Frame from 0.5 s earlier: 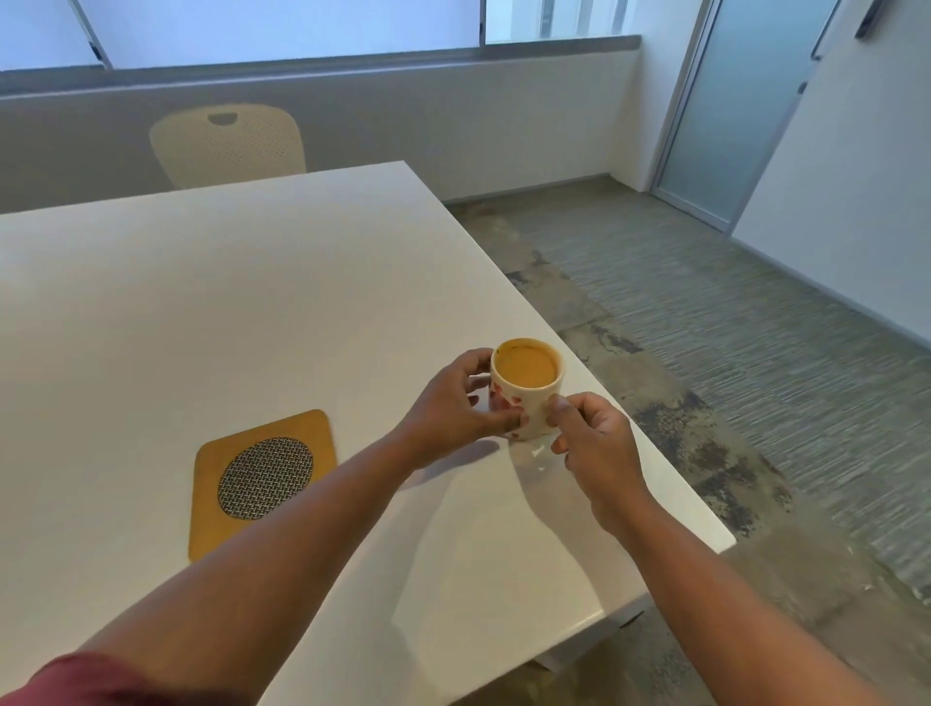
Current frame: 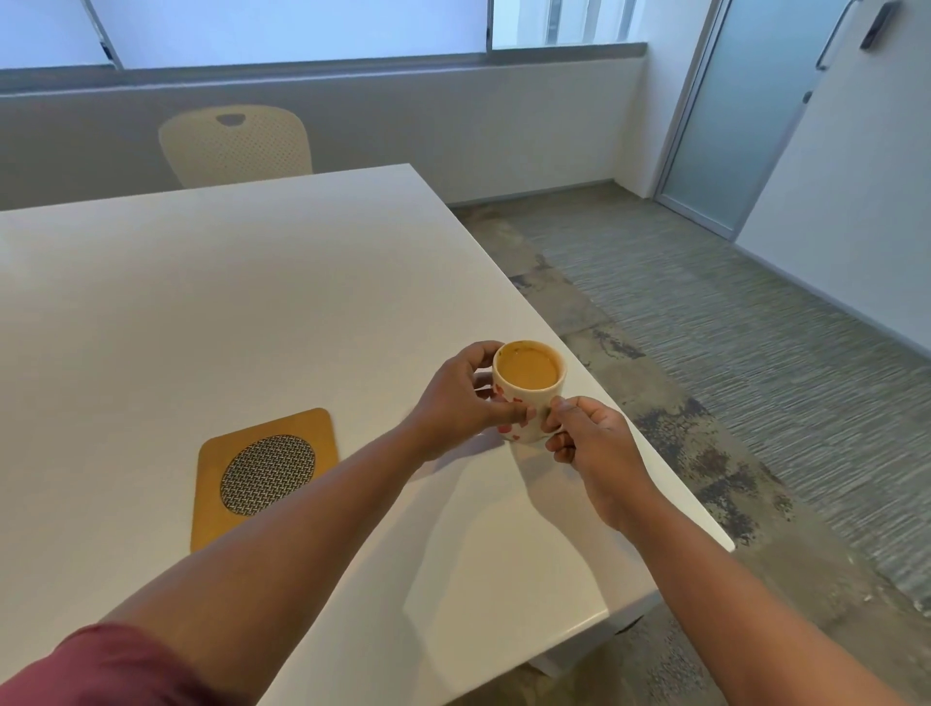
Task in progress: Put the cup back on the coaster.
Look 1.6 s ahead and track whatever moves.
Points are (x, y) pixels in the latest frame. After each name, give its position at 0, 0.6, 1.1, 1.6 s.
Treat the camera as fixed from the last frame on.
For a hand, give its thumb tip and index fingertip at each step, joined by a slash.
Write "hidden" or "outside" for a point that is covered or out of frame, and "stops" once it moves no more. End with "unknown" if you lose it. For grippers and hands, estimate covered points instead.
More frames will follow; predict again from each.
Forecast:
white mug with red pattern: (527, 389) (408, 381) (260, 423) (242, 443)
left hand: (532, 412)/(513, 351) (409, 412)/(389, 345) (246, 459)/(244, 380) (223, 478)/(236, 404)
right hand: (556, 400)/(544, 422) (443, 388)/(429, 417) (279, 449)/(261, 472) (251, 474)/(242, 492)

